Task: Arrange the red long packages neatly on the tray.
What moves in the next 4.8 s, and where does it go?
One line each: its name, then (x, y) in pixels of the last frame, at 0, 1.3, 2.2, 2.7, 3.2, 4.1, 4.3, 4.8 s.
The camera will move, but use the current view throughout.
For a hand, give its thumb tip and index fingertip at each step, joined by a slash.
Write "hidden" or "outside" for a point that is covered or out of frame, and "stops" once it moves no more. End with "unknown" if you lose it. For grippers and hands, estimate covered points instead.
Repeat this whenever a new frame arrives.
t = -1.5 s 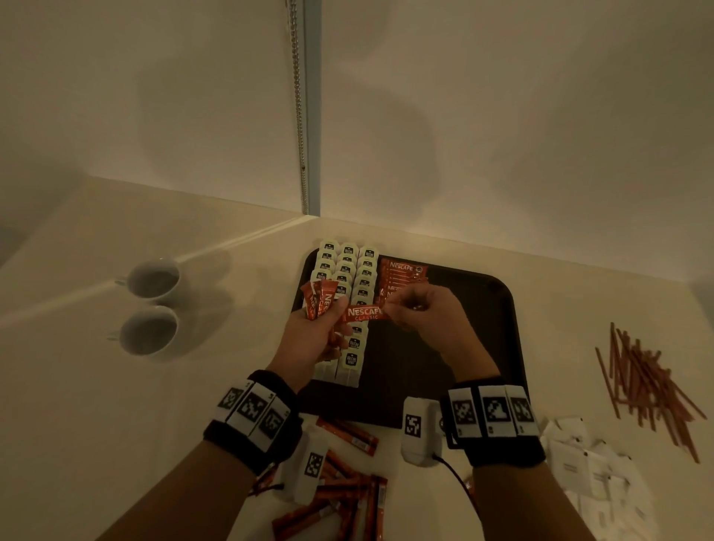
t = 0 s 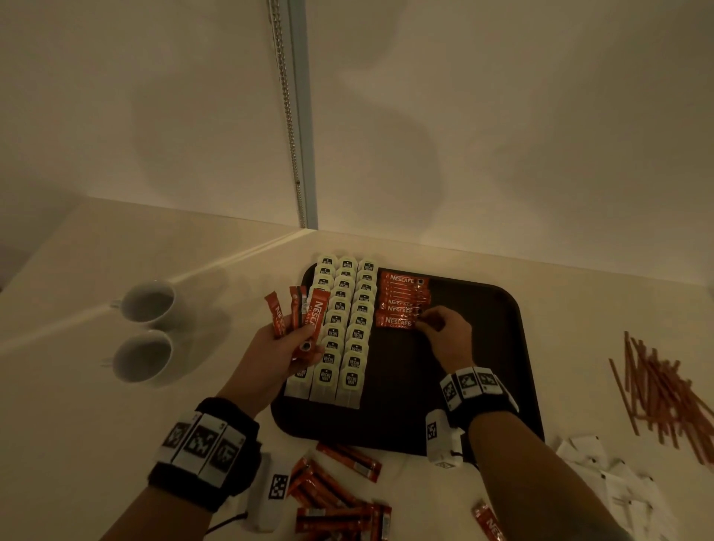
red Nescafe sachet: (316, 315) (349, 317) (404, 331) (400, 333) (400, 330) hidden hidden hidden
red Nescafe sachet: (297, 309) (306, 293) (295, 307) (263, 325) (282, 326) (354, 324) (358, 322) (375, 357)
red Nescafe sachet: (276, 313) (292, 299) (283, 310) (246, 328) (259, 325) (298, 286) (295, 295) (306, 297)
left hand: (311, 325)/(319, 323) (334, 308)/(340, 300) (318, 321)/(323, 311) (292, 348)/(292, 335) (283, 339)/(296, 329) (317, 296)/(336, 306) (341, 318)/(318, 320) (350, 329)/(315, 330)
right hand: (417, 323)/(421, 313) (369, 297)/(363, 293) (428, 331)/(426, 322) (417, 335)/(416, 327) (415, 332)/(422, 323) (376, 321)/(368, 310) (375, 320)/(376, 303) (356, 329)/(353, 308)

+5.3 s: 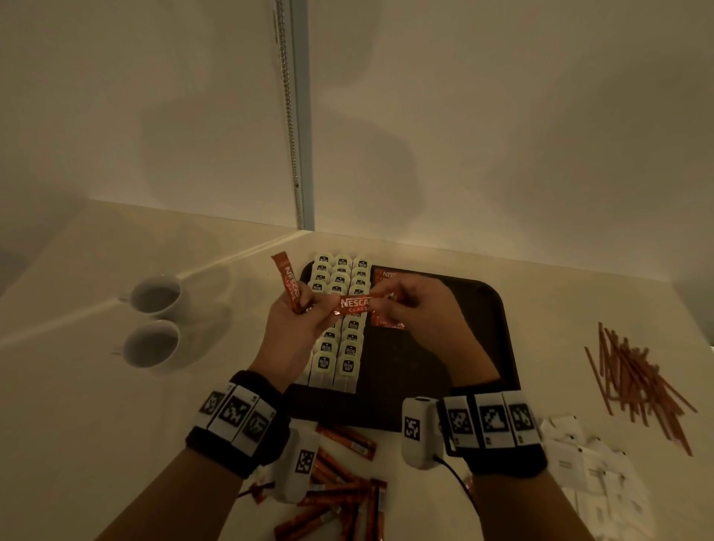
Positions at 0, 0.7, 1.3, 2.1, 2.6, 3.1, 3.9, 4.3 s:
red Nescafe sachet: (355, 305) (352, 294) (394, 333) stops
red Nescafe sachet: (288, 280) (302, 265) (284, 305) (325, 304) (352, 306) (351, 302) (352, 299) (354, 307)
left hand: (331, 298)/(307, 305) (345, 293)/(314, 298) (278, 292)/(301, 317) (311, 318)/(316, 315) (341, 313)/(345, 297) (334, 295)/(332, 281) (330, 294)/(335, 283) (337, 303)/(337, 293)
right hand: (374, 300)/(371, 291) (385, 294)/(380, 284) (414, 339)/(414, 330) (408, 329)/(413, 321) (382, 288)/(365, 295) (368, 315)/(364, 301) (381, 290)/(375, 280) (385, 306)/(383, 298)

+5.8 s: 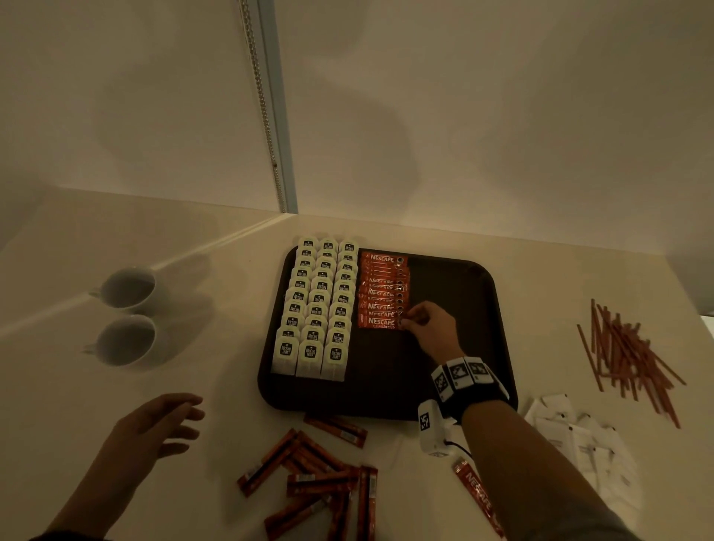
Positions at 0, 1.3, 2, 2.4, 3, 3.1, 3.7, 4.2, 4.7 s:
red Nescafe sachet: (480, 495) (437, 482) hidden hidden (316, 400) (317, 388) (366, 307) (394, 298) (423, 301)
red Nescafe sachet: (367, 502) (367, 502) (346, 461) (334, 447) (335, 401) (335, 391) (337, 318) (343, 311) (372, 307)
red Nescafe sachet: hidden hidden hidden hidden (304, 343) (307, 329) (308, 290) (306, 295) (277, 298)
red Nescafe sachet: hidden hidden hidden hidden hidden hidden (298, 288) (293, 292) (268, 299)
red Nescafe sachet: hidden hidden hidden hidden (288, 339) (295, 333) (291, 290) (283, 292) (259, 301)
left hand: (185, 409)/(201, 407) (122, 540)/(141, 538) (232, 506)/(231, 491) (309, 458)/(296, 440) (320, 347)/(333, 332) (320, 334)/(337, 325) (337, 296)/(335, 306) (334, 302)/(331, 293) (290, 294)/(300, 302)
right hand: (403, 322)/(408, 314) (430, 466)/(429, 463) (347, 471)/(356, 451) (336, 461)/(345, 442) (306, 373)/(307, 388) (315, 351)/(305, 374) (339, 312)/(344, 312) (370, 298)/(367, 298) (400, 308)/(401, 305)

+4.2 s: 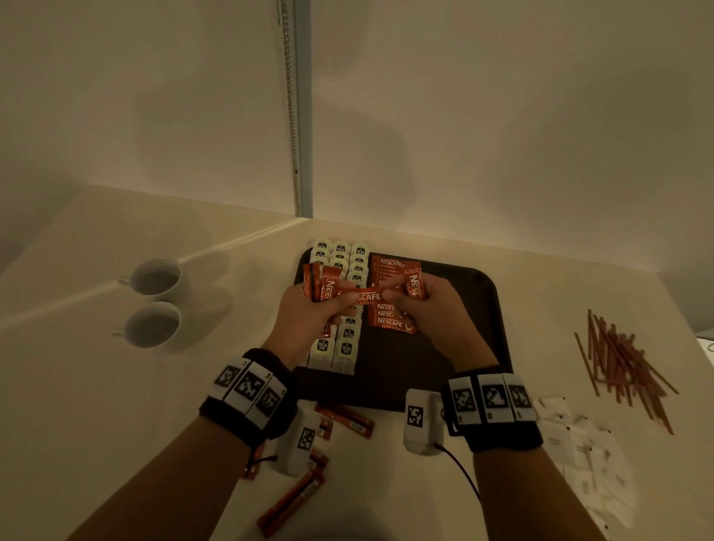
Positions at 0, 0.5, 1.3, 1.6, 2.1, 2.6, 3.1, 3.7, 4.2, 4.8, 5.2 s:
red Nescafe sachet: (414, 286) (434, 297) (418, 319) (391, 332) (391, 329) stops
red Nescafe sachet: (366, 297) (388, 300) (388, 324) (391, 317) stops
red Nescafe sachet: (329, 286) (302, 287) (276, 299) (284, 297) (345, 287) (369, 290) (374, 291) (393, 345) (387, 332) (388, 335) (388, 338)
red Nescafe sachet: (317, 282) (292, 289) (265, 303) (274, 301) (330, 281) (311, 281) (320, 289) (300, 294) (299, 294) (315, 302) (343, 298)
red Nescafe sachet: (308, 282) (284, 291) (259, 306) (268, 304) (323, 281) (303, 283) (313, 289) (286, 289) (282, 289) (296, 291) (311, 291)
left hand: (354, 294)/(351, 285) (312, 286)/(321, 294) (284, 300)/(295, 312) (298, 302)/(301, 310) (366, 290)/(363, 293) (346, 293)/(349, 286) (356, 298)/(356, 291) (325, 291)/(325, 296) (321, 288)/(321, 296) (318, 303)/(325, 291) (344, 311)/(340, 308)
right hand: (387, 291)/(385, 290) (411, 306)/(412, 303) (406, 328)/(411, 321) (409, 328)/(415, 321) (374, 302)/(360, 285) (401, 287)/(394, 269) (392, 286)/(390, 277) (413, 351)/(412, 344) (405, 336)/(408, 327) (407, 338)/(414, 329) (407, 336)/(415, 328)

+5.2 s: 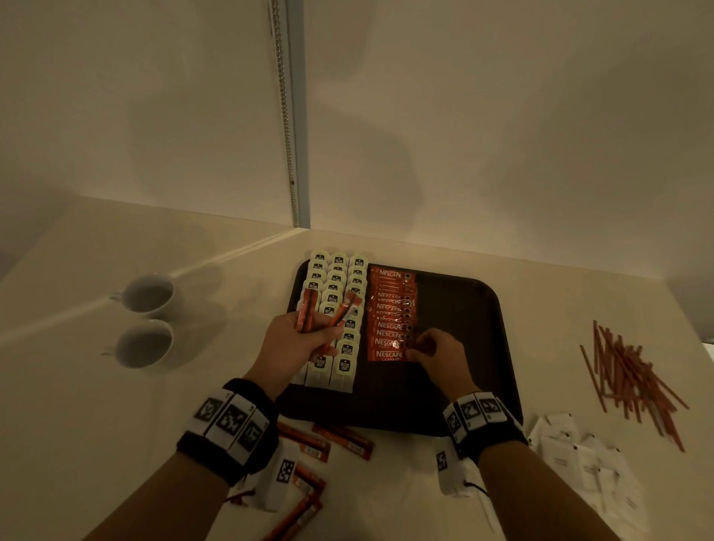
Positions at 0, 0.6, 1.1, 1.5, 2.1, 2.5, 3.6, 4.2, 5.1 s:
red Nescafe sachet: (339, 317) (353, 320) (368, 304) (360, 310) (378, 330) (388, 363) stops
red Nescafe sachet: (307, 310) (306, 294) (323, 300) (311, 294) (297, 294) (284, 298) (350, 330) (354, 318) (384, 326)
left hand: (341, 330)/(337, 327) (338, 312)/(334, 307) (356, 320)/(353, 316) (340, 305)/(341, 305) (314, 289)/(318, 298) (285, 309)/(286, 311) (348, 341)/(366, 315) (340, 315)/(343, 304) (326, 334)/(321, 317)
right hand: (407, 351)/(415, 343) (367, 321)/(362, 313) (358, 314)/(363, 272) (377, 299)/(376, 296) (402, 335)/(401, 329) (410, 367)/(410, 359) (372, 319)/(365, 315) (372, 323)/(366, 311) (401, 335)/(401, 328)

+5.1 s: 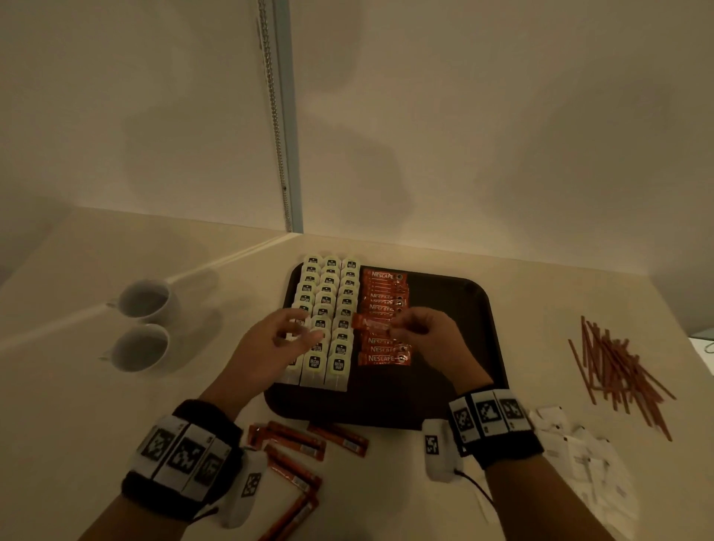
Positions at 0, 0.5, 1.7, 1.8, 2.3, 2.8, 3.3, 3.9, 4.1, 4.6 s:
red Nescafe sachet: (375, 323) (379, 368) (385, 366) stops
bunch of red Nescafe sachets: (295, 445) (295, 445) (264, 507) (265, 513) (237, 531) (233, 521) (242, 513) (225, 493) (190, 475) (105, 420)
red Nescafe sachet: (290, 518) (290, 518) (290, 518) (290, 518) (290, 518) (290, 518) (290, 518) (290, 518) (290, 518) (249, 482)
left hand: (318, 332)/(314, 316) (194, 428)/(206, 423) (253, 482)/(300, 429) (248, 488)/(298, 433) (272, 460)/(279, 436) (264, 462)/(272, 432) (278, 444)/(286, 429) (319, 418)/(309, 365) (267, 379)/(272, 375) (229, 332)/(239, 348)
right hand: (392, 332)/(392, 326) (397, 370)/(402, 363) (291, 535)/(324, 431) outside/(326, 423) (296, 464)/(299, 425) (288, 464)/(295, 426) (311, 444)/(306, 437) (280, 420)/(286, 389) (273, 408)/(286, 375) (269, 472)/(264, 460)

